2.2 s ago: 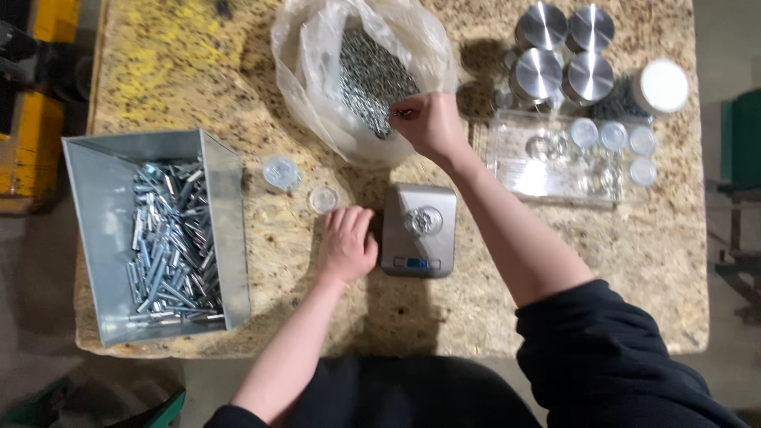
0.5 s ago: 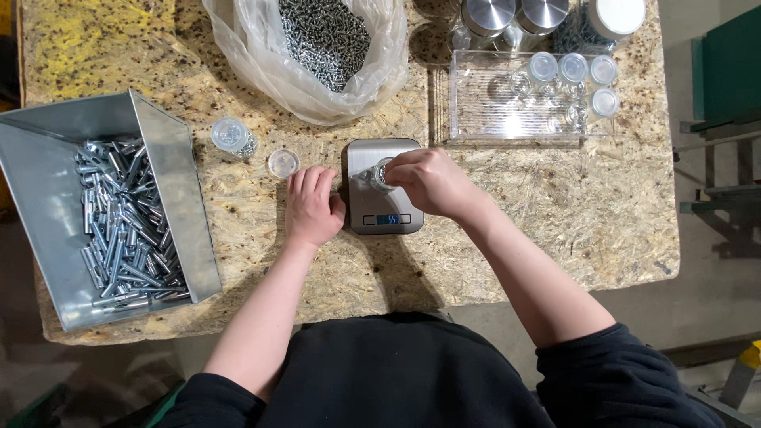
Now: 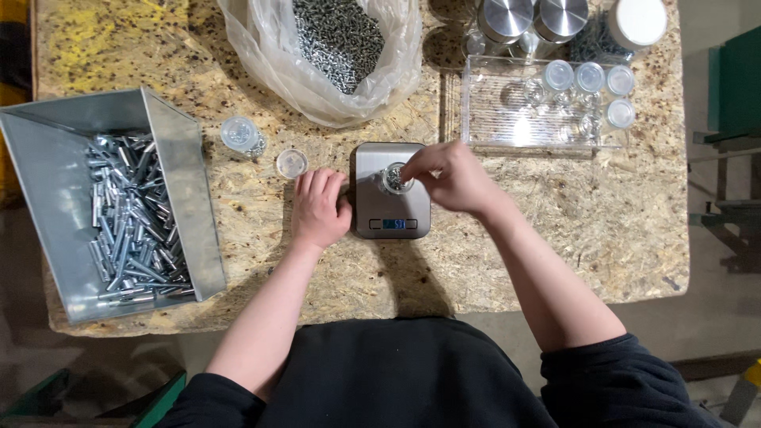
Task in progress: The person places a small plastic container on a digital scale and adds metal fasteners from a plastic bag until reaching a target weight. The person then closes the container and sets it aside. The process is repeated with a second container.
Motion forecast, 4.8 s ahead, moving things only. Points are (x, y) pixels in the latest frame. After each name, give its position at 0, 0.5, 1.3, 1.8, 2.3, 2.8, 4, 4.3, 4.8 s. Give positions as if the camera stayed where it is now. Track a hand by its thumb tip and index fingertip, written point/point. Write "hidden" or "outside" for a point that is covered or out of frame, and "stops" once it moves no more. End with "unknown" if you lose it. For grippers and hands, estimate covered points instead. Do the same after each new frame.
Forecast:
pinch of small screws: hidden hidden hidden (359, 68) (391, 178) (392, 182) hidden hidden hidden
right hand: (421, 173)/(400, 187) (354, 69)/(343, 72) (360, 72)/(361, 78) (353, 70)/(351, 60) (388, 182)/(387, 181) (391, 191)/(391, 188) (360, 81)/(342, 76) (359, 81)/(357, 85) (361, 83)/(360, 90)

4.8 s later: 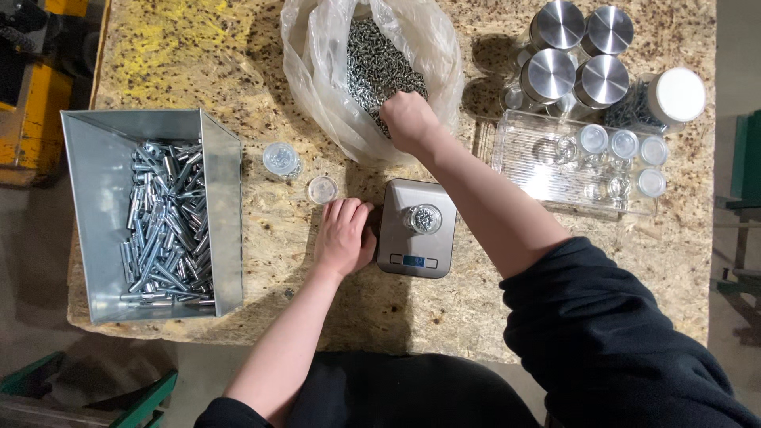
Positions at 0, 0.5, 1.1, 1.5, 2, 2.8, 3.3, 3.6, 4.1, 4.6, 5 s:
pinch of small screws: hidden (404, 119) (420, 224) (420, 225) hidden hidden hidden hidden hidden hidden hidden
pinch of small screws: hidden hidden hidden hidden hidden hidden hidden hidden (426, 155) (420, 222) (421, 221)
right hand: (400, 122)/(399, 128) (411, 120)/(397, 122) (426, 230)/(424, 233) (426, 234)/(424, 233) (416, 186)/(416, 177) (403, 105)/(402, 87) (409, 104)/(406, 108) (408, 104)/(406, 110) (428, 160)/(434, 170) (425, 231)/(418, 225) (417, 231)/(415, 223)

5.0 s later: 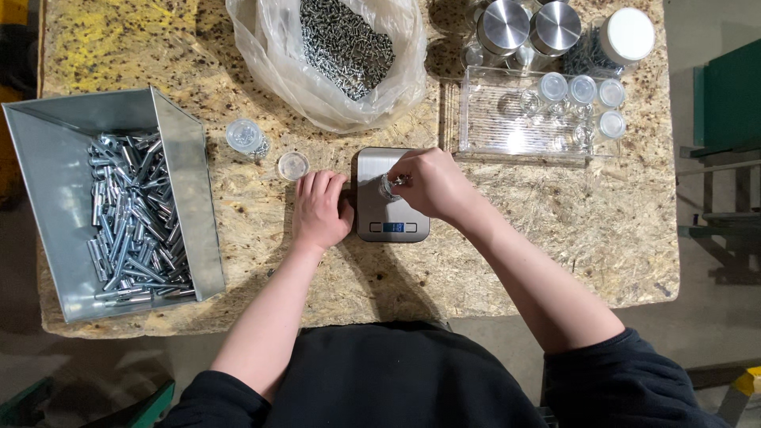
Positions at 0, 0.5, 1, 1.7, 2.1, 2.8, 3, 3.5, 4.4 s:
pinch of small screws: hidden hidden hidden hidden hidden (356, 49) (380, 69) (394, 182) hidden
right hand: (392, 191)/(389, 183) (398, 197)/(397, 191) (408, 197)/(400, 195) (359, 59)/(337, 8) (361, 52)/(351, 48) (362, 52)/(368, 62) (377, 76)/(371, 65) (400, 182)/(393, 175) (405, 182)/(395, 182)

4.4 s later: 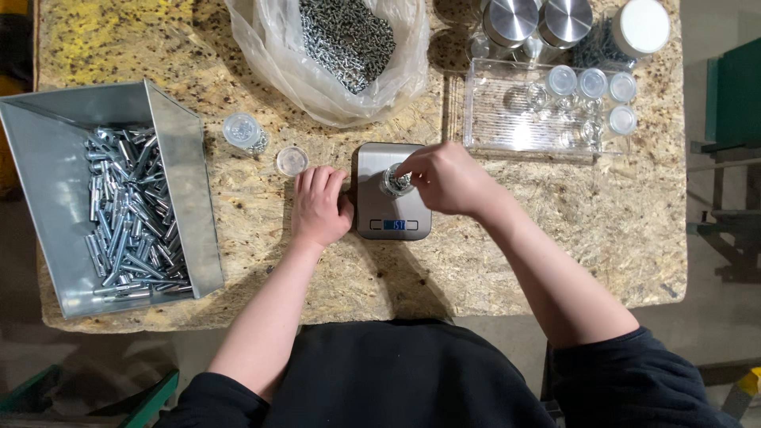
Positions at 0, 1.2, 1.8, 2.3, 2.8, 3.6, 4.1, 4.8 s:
pinch of small screws: hidden hidden (358, 68) (400, 156) (394, 181) (395, 182) hidden hidden
left hand: (344, 203)/(345, 178) (332, 192)/(336, 183) (342, 198)/(343, 175) (346, 202)/(345, 173) (345, 204)/(346, 177) (344, 204)/(346, 179) (343, 205)/(345, 179) (328, 191)/(341, 175)
right hand: (409, 179)/(398, 178) (355, 74)/(354, 79) (348, 69)/(353, 69) (400, 157)/(392, 149) (395, 190)/(395, 190) (394, 189)/(405, 195) (401, 177)/(406, 182) (362, 58)/(337, 56)

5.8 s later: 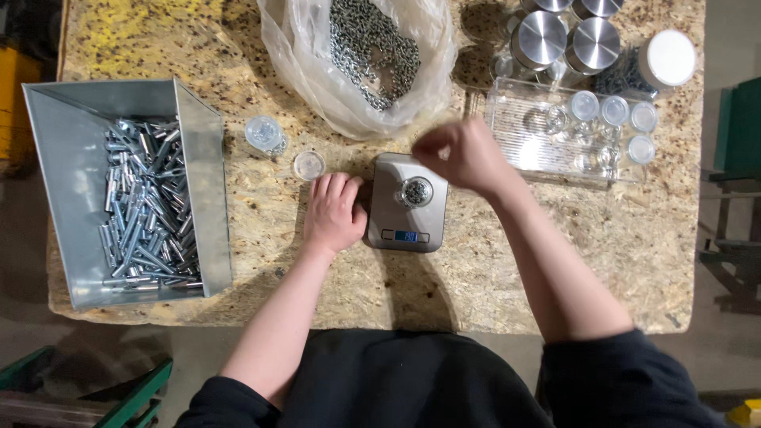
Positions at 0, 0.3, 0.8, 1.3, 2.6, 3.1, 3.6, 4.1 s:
pinch of small screws: (417, 152) (420, 192) hidden hidden hidden hidden hidden hidden
pinch of small screws: hidden hidden hidden hidden (414, 109) (421, 189) stops
right hand: (416, 152)/(413, 153) (422, 198)/(419, 197) (408, 130)/(404, 131) (408, 78)/(401, 91) (417, 100)/(410, 99) (420, 201)/(413, 194) (419, 199)/(420, 192) (426, 194)/(421, 197)

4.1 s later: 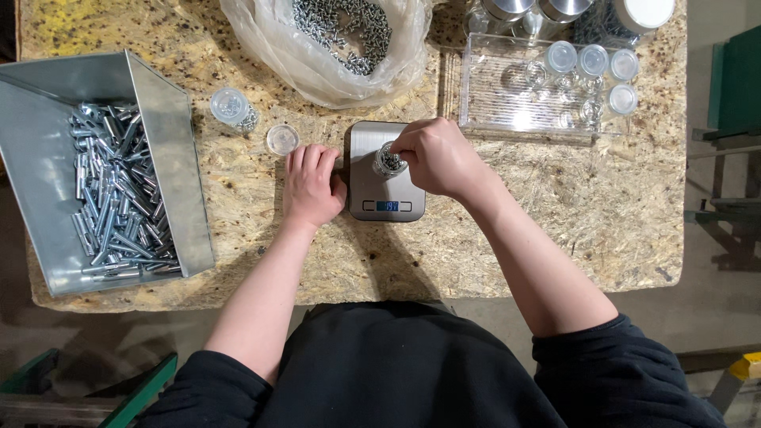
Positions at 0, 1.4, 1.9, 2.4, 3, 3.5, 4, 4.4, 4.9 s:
left hand: (335, 182)/(336, 158) (336, 182)/(336, 159) (336, 182)/(336, 159) (336, 182)/(336, 158) (336, 184)/(334, 158) (335, 182)/(334, 158) (334, 180)/(336, 159) (314, 166)/(320, 150) (296, 160)/(294, 134)
right hand: (399, 158)/(394, 161) (398, 162)/(399, 163) (394, 159)/(399, 162) (395, 155)/(398, 160) (396, 159)/(397, 160) (396, 162)/(398, 164) (455, 175)/(449, 164) (454, 185)/(450, 167) (418, 186)/(420, 148)

